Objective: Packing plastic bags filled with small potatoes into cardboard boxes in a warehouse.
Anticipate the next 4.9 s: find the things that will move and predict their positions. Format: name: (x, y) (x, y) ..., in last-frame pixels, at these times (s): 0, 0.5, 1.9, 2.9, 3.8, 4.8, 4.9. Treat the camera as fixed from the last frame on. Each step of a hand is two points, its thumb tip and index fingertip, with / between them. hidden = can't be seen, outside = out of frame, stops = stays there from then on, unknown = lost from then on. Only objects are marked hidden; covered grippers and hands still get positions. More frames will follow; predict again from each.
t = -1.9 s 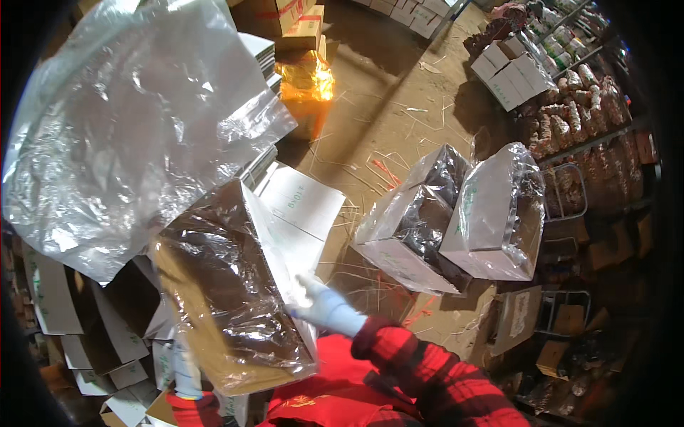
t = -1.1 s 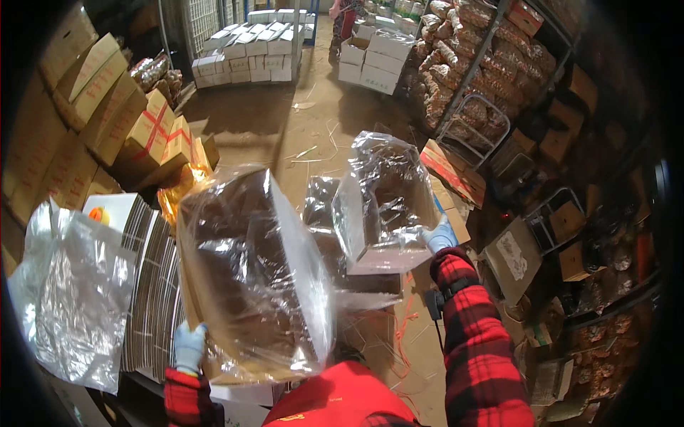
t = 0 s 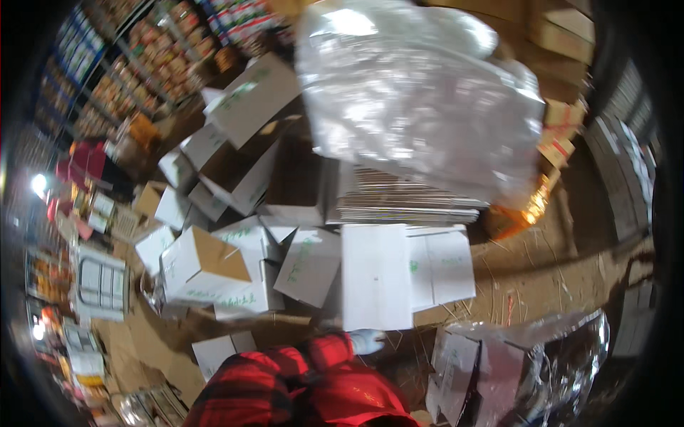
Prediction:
white cardboard box with green lettering: (205, 267) (183, 248) (366, 265) (380, 271) stops
clear plastic bag: hidden hidden (405, 104) (420, 86) (270, 197) (378, 296) (382, 297)
left hand: (383, 346)/(383, 340) (208, 269)/(184, 261) (331, 257)/(334, 235) (423, 35)/(439, 46) (125, 179)/(121, 155) (369, 331)/(376, 325) (364, 348)/(381, 326)
right hand: (538, 398)/(540, 389) (332, 340)/(334, 330) (471, 262)/(475, 256) (495, 112)/(506, 95) (339, 169)/(343, 144) (393, 295)/(388, 287) (410, 297)/(408, 290)

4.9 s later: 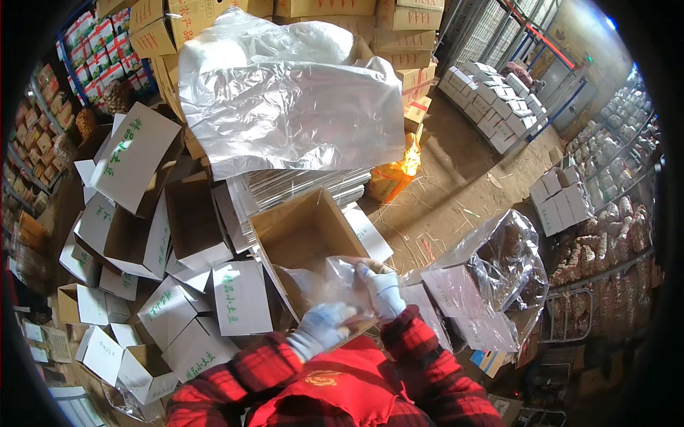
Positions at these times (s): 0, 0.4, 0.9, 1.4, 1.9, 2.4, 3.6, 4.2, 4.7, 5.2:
clear plastic bag: (329, 286) (350, 286) (336, 284) (337, 284) (333, 287) (332, 286) (307, 262) (339, 225) (348, 259) (317, 280)
clear plastic bag: hidden hidden hidden hidden hidden hidden (176, 261) (106, 229) hidden hidden
left hand: (349, 324)/(350, 300) (347, 260)/(349, 257) (332, 262)/(337, 250) (342, 279)/(338, 268) (339, 276)/(340, 273) (304, 242)/(309, 245) (131, 221)/(145, 226) (139, 265)/(133, 263) (318, 254)/(323, 251) (355, 293)/(356, 267)
right hand: (359, 267)/(353, 264) (408, 265)/(399, 258) (393, 281)/(379, 279) (360, 272)/(355, 271) (356, 269)/(355, 276) (359, 279)/(356, 269) (443, 266)/(444, 260) (406, 266)/(400, 264) (402, 301)/(394, 289) (372, 297)/(367, 282)

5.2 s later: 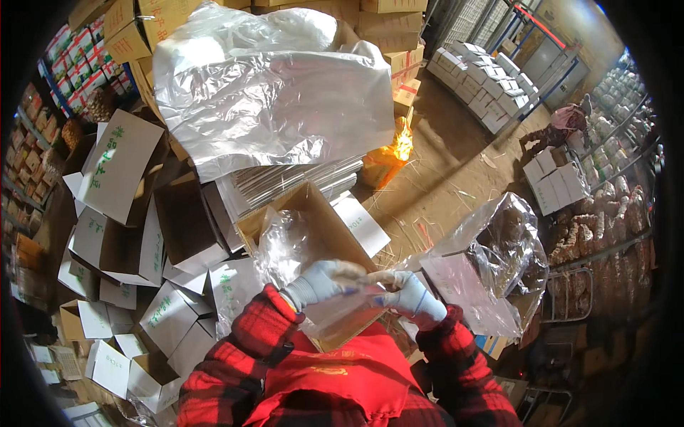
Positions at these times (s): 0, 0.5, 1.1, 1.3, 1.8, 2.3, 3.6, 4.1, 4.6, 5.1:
clear plastic bag: (315, 278) (328, 288) (312, 276) (311, 275) (309, 274) (309, 271) (304, 268) (302, 271) (305, 280) (316, 258)
left hand: (355, 293)/(354, 265) (329, 282)/(329, 273) (342, 300)/(341, 289) (357, 302)/(348, 280) (337, 286)/(337, 280) (322, 277)/(325, 272) (336, 286)/(337, 279) (315, 273)/(318, 273) (278, 261)/(283, 265) (259, 242)/(264, 243)
right hand: (373, 298)/(367, 282) (378, 285)/(369, 280) (367, 283)/(360, 285) (358, 286)/(352, 286) (355, 289)/(356, 271) (360, 290)/(356, 270) (350, 286)/(351, 268) (339, 285)/(340, 278) (360, 281)/(360, 277) (355, 286)/(358, 278)

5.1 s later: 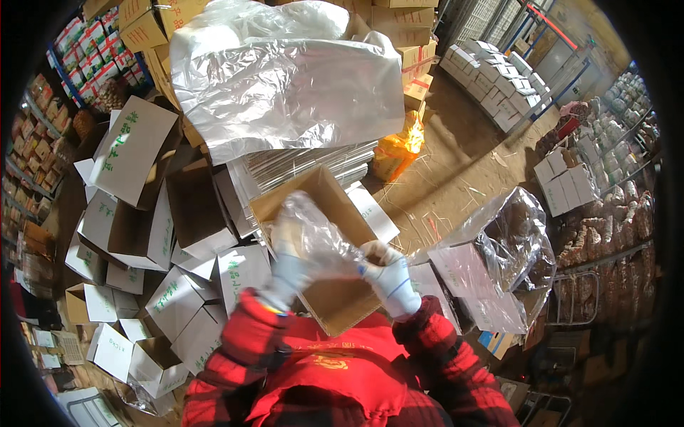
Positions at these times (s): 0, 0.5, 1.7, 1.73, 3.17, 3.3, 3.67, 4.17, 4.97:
white cardboard box with green lettering: (323, 249) (323, 249) (323, 249) (323, 249) (323, 249) (323, 249) (319, 242) (279, 266) (311, 251)
clear plastic bag: (318, 237) (311, 214) (317, 267) (318, 262) (307, 255) (307, 253) (319, 246) (272, 284) (297, 260)
left hand: (263, 222)/(267, 223) (229, 215)/(225, 210) (212, 271)/(215, 271) (213, 268)/(216, 269) (225, 300)/(228, 300) (233, 302)/(232, 300) (288, 333)/(286, 330) (236, 310)/(238, 306) (289, 265)/(290, 263)
right hand: (356, 265)/(359, 257) (377, 222)/(378, 219) (398, 209)/(399, 218) (395, 203)/(398, 214) (397, 268)/(399, 261) (397, 275)/(397, 266) (389, 304)/(380, 299) (333, 243)/(327, 248) (362, 270)/(360, 269)

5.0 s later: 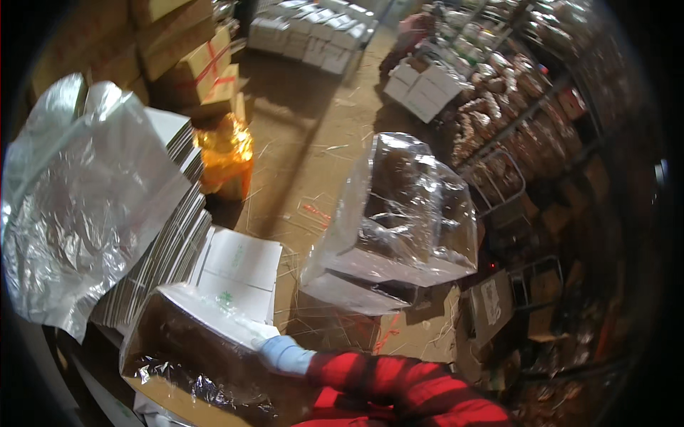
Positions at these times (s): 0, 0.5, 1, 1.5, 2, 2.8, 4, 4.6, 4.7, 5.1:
white cardboard box with green lettering: (208, 358) (473, 207) (489, 226) (476, 208) (486, 150) (463, 167) stops
white cardboard box with green lettering: (185, 407) (185, 407) (185, 407) (185, 407) (185, 407) (185, 407) (169, 389) (154, 419) (157, 418) (204, 397)
white cardboard box with closed flaps: hidden (235, 362) (235, 362) (235, 362) (235, 362) (225, 369) (236, 328) (223, 338) (224, 336) (209, 338)
clear plastic bag: (208, 358) (458, 200) (481, 223) (471, 208) (483, 149) (465, 161) stops
left hand: (207, 368)/(206, 362) (246, 334)/(243, 325) (287, 316)/(288, 311) (265, 342)/(264, 338) (254, 368)/(254, 364) (246, 406)/(243, 412) (170, 372)/(162, 375) outside outside outside
right hand: (264, 351)/(262, 348) (549, 277)/(544, 270) (529, 250)/(514, 255) (506, 251)/(510, 245) (504, 181)/(504, 173) (301, 345)/(288, 333) (284, 350)/(290, 339) (258, 361)/(270, 352) (253, 360)/(263, 345) (284, 400)/(279, 389)

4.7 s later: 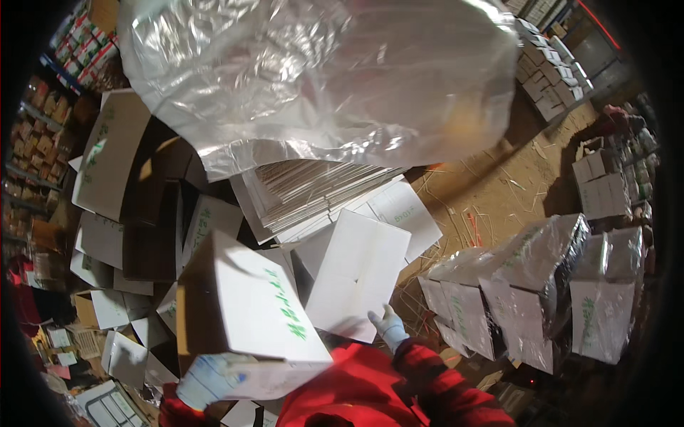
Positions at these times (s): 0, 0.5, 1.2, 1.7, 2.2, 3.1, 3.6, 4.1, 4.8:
white cardboard box with green lettering: (248, 315) (348, 324) (377, 290) (364, 282) stops
white cardboard box with closed flaps: (356, 275) (337, 265) (313, 251) hidden hidden hidden hidden hidden hidden
clear plastic bag: hidden (303, 72) (303, 72) (303, 72) (348, 61) (344, 64) (346, 56) stops
left hand: (248, 379)/(252, 366) outside (308, 313)/(314, 312) (286, 209)/(292, 194) (480, 182)/(496, 145) (470, 159)/(480, 134) (481, 113)/(475, 117) (484, 103)/(474, 101) unknown
right hand: (368, 314)/(381, 307) (404, 377)/(401, 363) (413, 349)/(413, 339) (465, 246)/(453, 236) (501, 198)/(494, 181) (483, 172)/(473, 162) (520, 172)/(508, 169) (533, 161)/(518, 160) (508, 134)/(497, 121)

